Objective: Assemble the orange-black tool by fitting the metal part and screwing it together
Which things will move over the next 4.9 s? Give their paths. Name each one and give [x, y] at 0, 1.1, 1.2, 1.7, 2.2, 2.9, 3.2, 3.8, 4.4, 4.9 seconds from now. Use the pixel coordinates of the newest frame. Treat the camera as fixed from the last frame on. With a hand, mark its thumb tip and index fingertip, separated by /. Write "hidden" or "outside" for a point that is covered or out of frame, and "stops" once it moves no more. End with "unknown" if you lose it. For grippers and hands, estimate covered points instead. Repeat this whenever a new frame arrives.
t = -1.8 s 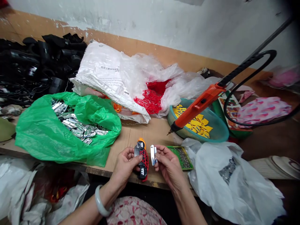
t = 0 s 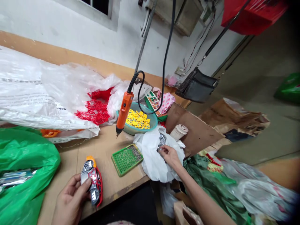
orange-black tool body: [92, 181] [95, 184] [95, 184] [94, 183] [91, 182] [82, 182] [81, 179] [85, 178] [84, 180] [84, 180]
shiny metal part: [86, 178] [105, 177] [103, 177] [98, 181] [99, 185] [88, 191] [88, 187] [96, 182] [94, 182] [93, 183]
left hand: [94, 178]/[89, 177] [97, 178]/[93, 180] [98, 177]/[94, 180] [98, 176]/[94, 180] [97, 181]/[92, 184] [88, 187]/[83, 191] [88, 183]/[82, 189] [93, 182]/[86, 187] [92, 184]/[84, 192] [92, 184]/[85, 192]
right hand: [160, 151]/[160, 150] [102, 171]/[105, 170] [101, 173]/[101, 171] [100, 189]/[94, 181] [98, 196]/[98, 188] [91, 200]/[97, 203] [93, 195]/[95, 201] [96, 189]/[96, 185] [93, 191]/[91, 184] [93, 192]/[88, 184]

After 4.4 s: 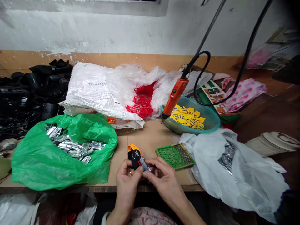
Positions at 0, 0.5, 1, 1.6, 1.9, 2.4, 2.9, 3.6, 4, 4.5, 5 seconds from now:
orange-black tool body: [137, 160] [137, 160] [140, 159] [144, 164] [145, 164] [148, 165] [148, 165] [149, 165] [149, 167] [148, 165] [149, 163]
shiny metal part: [144, 165] [144, 165] [144, 163] [141, 160] [143, 160] [146, 160] [146, 161] [147, 161] [148, 162] [144, 160] [146, 159]
orange electric screwdriver: [174, 97] [174, 97] [174, 97] [176, 93] [179, 100] [188, 115] [174, 119] [170, 121] [164, 122] [195, 119] [213, 134]
left hand: [144, 166]/[138, 169] [144, 166]/[137, 169] [146, 164]/[140, 163] [145, 159]/[141, 160] [145, 160]/[142, 160] [150, 161]/[146, 161] [150, 161]/[145, 161] [150, 161]/[145, 161] [151, 160]/[145, 161] [148, 161]/[144, 161] [150, 160]/[145, 158]
right hand: [144, 171]/[142, 165] [144, 172]/[140, 164] [143, 175]/[140, 166] [162, 104]/[168, 99] [163, 112]/[167, 109] [163, 124]/[162, 121] [154, 128]/[153, 127] [150, 132]/[151, 129] [145, 134]/[146, 133] [167, 128]/[166, 126] [185, 138]/[186, 135]

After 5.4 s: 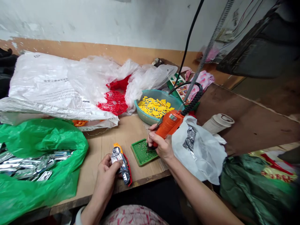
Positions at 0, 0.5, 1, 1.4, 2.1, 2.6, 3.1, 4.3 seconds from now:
shiny metal part: [119, 161] [118, 160] [119, 162] [123, 165] [122, 165] [118, 163] stops
orange electric screwdriver: [167, 126] [166, 127] [172, 122] [154, 122] [148, 123] [153, 123] [150, 128] [148, 129]
left hand: [122, 161]/[118, 160] [122, 161]/[119, 159] [123, 160]/[115, 154] [124, 162]/[125, 160] [125, 163]/[126, 161] [123, 161]/[114, 154] [122, 162]/[119, 158] [123, 161]/[119, 159]
right hand: [150, 133]/[151, 130] [149, 134]/[151, 130] [151, 130]/[152, 126] [133, 134]/[132, 128] [128, 135]/[128, 130] [131, 137]/[130, 131] [128, 143]/[128, 138] [126, 143]/[126, 137]

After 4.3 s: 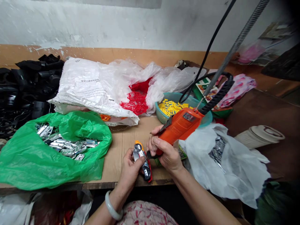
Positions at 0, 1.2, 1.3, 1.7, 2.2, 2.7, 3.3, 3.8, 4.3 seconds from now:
orange electric screwdriver: [178, 128] [181, 131] [182, 131] [182, 129] [181, 129] [179, 129] [178, 130] [177, 132] [171, 128]
right hand: [155, 139]/[154, 133] [158, 140]/[156, 135] [157, 140]/[157, 135] [157, 139]/[156, 133] [156, 140]/[155, 134] [155, 138]/[154, 133] [155, 141]/[154, 135] [150, 142]/[152, 138] [149, 138]/[150, 133]

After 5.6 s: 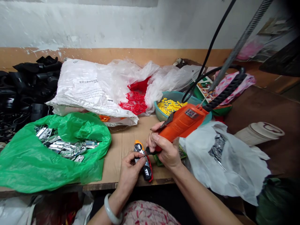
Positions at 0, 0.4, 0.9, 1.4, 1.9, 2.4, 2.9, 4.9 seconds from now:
orange electric screwdriver: [179, 125] [185, 124] [183, 124] [189, 122] [179, 125] [176, 125] [180, 126] hidden
left hand: [146, 158]/[144, 159] [147, 158]/[145, 160] [146, 158]/[146, 161] [146, 156]/[134, 147] [146, 155]/[141, 153] [146, 156]/[141, 153] [146, 155]/[142, 155] [144, 157]/[140, 157]
right hand: [154, 135]/[154, 130] [157, 134]/[156, 129] [156, 134]/[156, 129] [160, 135]/[160, 130] [154, 138]/[153, 133] [151, 138]/[151, 133] [154, 138]/[153, 133] unknown

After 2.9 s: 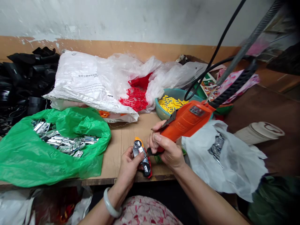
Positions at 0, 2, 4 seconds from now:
orange-black tool body: [142, 158] [141, 159] [122, 169]
shiny metal part: [141, 154] [138, 154] [125, 189]
left hand: [146, 152]/[141, 151] [144, 154]/[140, 154] [121, 211]/[113, 176]

